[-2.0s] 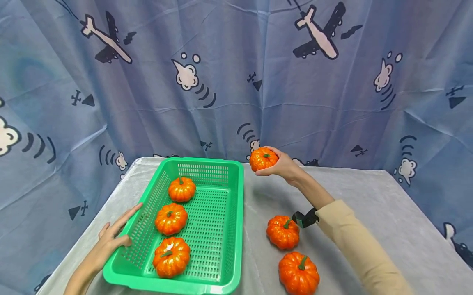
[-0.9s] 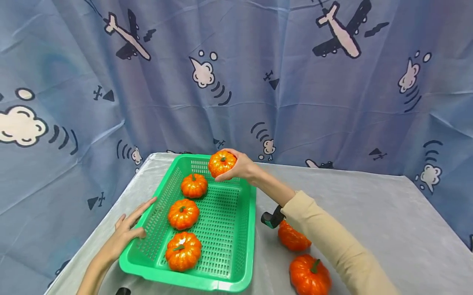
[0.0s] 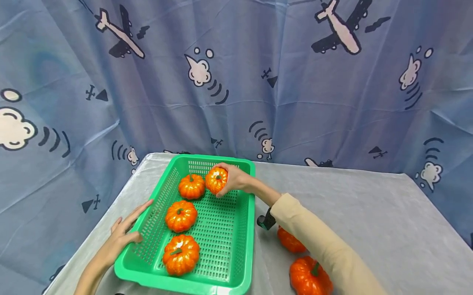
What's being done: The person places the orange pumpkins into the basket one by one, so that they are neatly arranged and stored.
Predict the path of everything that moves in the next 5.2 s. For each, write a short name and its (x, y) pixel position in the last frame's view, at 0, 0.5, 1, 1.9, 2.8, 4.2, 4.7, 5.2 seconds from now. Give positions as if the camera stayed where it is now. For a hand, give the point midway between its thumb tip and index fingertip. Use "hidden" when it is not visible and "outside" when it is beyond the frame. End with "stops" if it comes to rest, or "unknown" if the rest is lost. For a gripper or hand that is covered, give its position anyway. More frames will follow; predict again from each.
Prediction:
small orange pumpkin: (217, 181) (221, 183) (221, 185) (220, 191) (224, 192) stops
right hand: (222, 184) (226, 186) (226, 188) (226, 189) (257, 162) (353, 273) unknown

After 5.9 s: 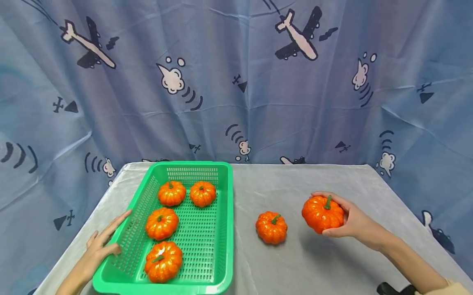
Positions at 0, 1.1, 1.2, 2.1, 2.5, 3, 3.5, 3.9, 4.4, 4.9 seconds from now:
orange pumpkin with long stem: (323, 214) (281, 184) (274, 181) (236, 171) (219, 174) (205, 186) (197, 197) (195, 209) (198, 222) (203, 225)
right hand: (324, 211) (282, 181) (275, 179) (237, 169) (221, 171) (207, 183) (199, 197) (198, 209) (201, 222) (205, 225)

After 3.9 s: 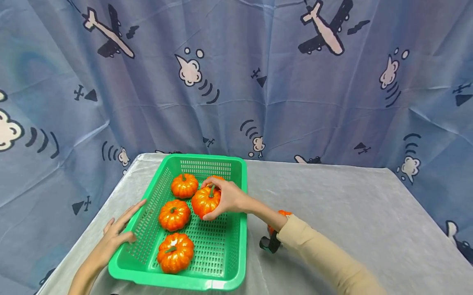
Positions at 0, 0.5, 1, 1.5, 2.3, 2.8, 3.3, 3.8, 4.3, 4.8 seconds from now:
orange pumpkin with long stem: (208, 203) (210, 216) (215, 220) (215, 219) stops
orange pumpkin with curved stem: (282, 224) (282, 224) (282, 224) (282, 224) (282, 224) (282, 224) (282, 224) (282, 224) (275, 225) (277, 210)
right hand: (211, 203) (213, 217) (217, 220) (216, 219) (244, 189) (328, 205) (323, 226) (293, 225) (275, 229) (275, 213)

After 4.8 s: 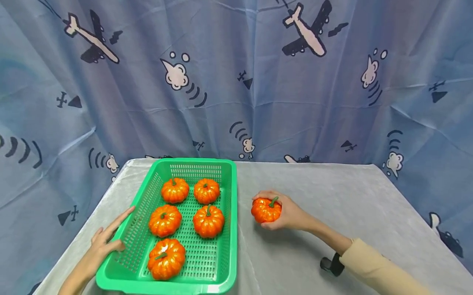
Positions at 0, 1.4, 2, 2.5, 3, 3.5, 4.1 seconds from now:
orange pumpkin with curved stem: (266, 210) (191, 229) (193, 247) (196, 255) (201, 259) stops
right hand: (266, 213) (191, 232) (195, 253) (202, 262) (206, 268) stops

